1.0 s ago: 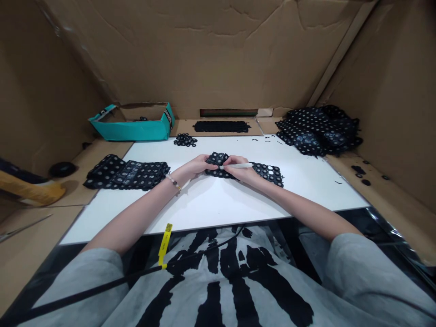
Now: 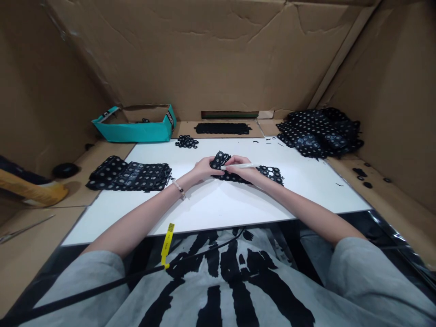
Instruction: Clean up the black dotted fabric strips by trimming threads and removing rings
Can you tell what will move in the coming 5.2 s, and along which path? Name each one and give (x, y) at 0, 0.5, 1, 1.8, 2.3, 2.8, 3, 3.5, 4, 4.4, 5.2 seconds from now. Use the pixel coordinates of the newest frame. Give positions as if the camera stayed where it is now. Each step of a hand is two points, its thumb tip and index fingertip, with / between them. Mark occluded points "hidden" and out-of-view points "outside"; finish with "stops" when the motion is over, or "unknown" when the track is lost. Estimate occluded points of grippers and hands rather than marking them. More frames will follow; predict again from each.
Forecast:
black perforated strip: (238, 173) (235, 174) (233, 172) stops
left hand: (224, 174)/(223, 164) (222, 170)/(222, 163) (220, 169)/(221, 164) (223, 172)/(220, 167) (223, 171)/(221, 165) (222, 172)/(219, 166) (221, 173)/(218, 167) (222, 173)/(220, 167) (224, 175)/(217, 173) (224, 174)/(219, 172) (224, 176)/(222, 169)

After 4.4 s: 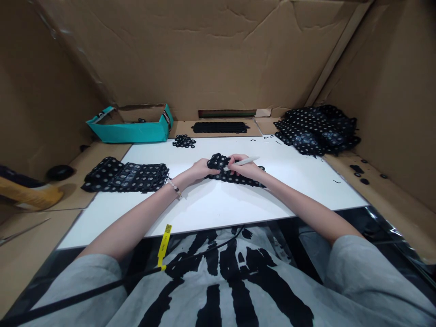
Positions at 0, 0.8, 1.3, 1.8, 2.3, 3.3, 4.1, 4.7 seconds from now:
black perforated strip: (228, 173) (228, 172) (227, 173) (222, 169) (222, 171) (221, 169) (218, 168) (222, 169)

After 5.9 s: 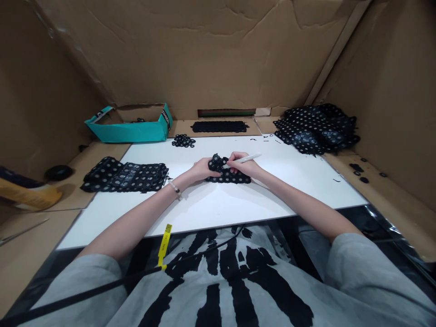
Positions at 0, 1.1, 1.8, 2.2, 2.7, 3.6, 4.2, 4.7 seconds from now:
black perforated strip: (222, 171) (219, 167) (217, 152) (219, 153) (219, 155) (218, 156) stops
white pen-shaped craft knife: (243, 160) (238, 164) (247, 156) (249, 154) (246, 157) (249, 155) (247, 157) (246, 158)
left hand: (222, 176)/(220, 167) (220, 172)/(218, 167) (216, 155)/(214, 151) (220, 160)/(217, 152) (222, 163)/(217, 154) (219, 158)/(213, 151) (221, 163)/(218, 156) (223, 167)/(220, 156)
right hand: (227, 163)/(231, 165) (226, 166)/(230, 168) (234, 150)/(236, 153) (233, 153)/(237, 156) (229, 156)/(233, 159) (231, 154)/(236, 157) (229, 158)/(235, 160) (229, 158)/(234, 161)

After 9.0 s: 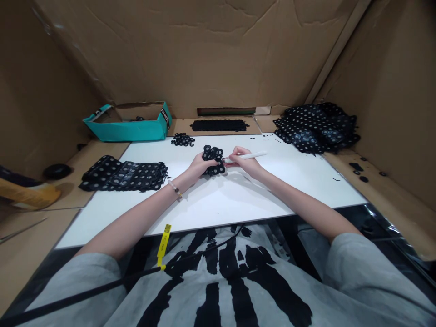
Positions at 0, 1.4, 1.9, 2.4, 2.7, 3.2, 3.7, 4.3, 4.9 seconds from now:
white pen-shaped craft knife: (247, 156) (240, 163) (244, 158) (245, 157) (245, 157) (242, 162) (242, 162) (244, 157) (248, 154)

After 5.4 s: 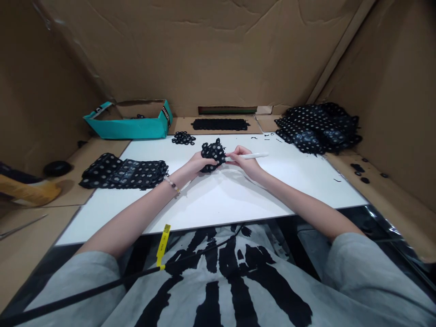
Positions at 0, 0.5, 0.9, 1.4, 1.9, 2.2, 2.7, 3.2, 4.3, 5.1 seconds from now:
white pen-shaped craft knife: (247, 156) (246, 158) (240, 164) (247, 156) stops

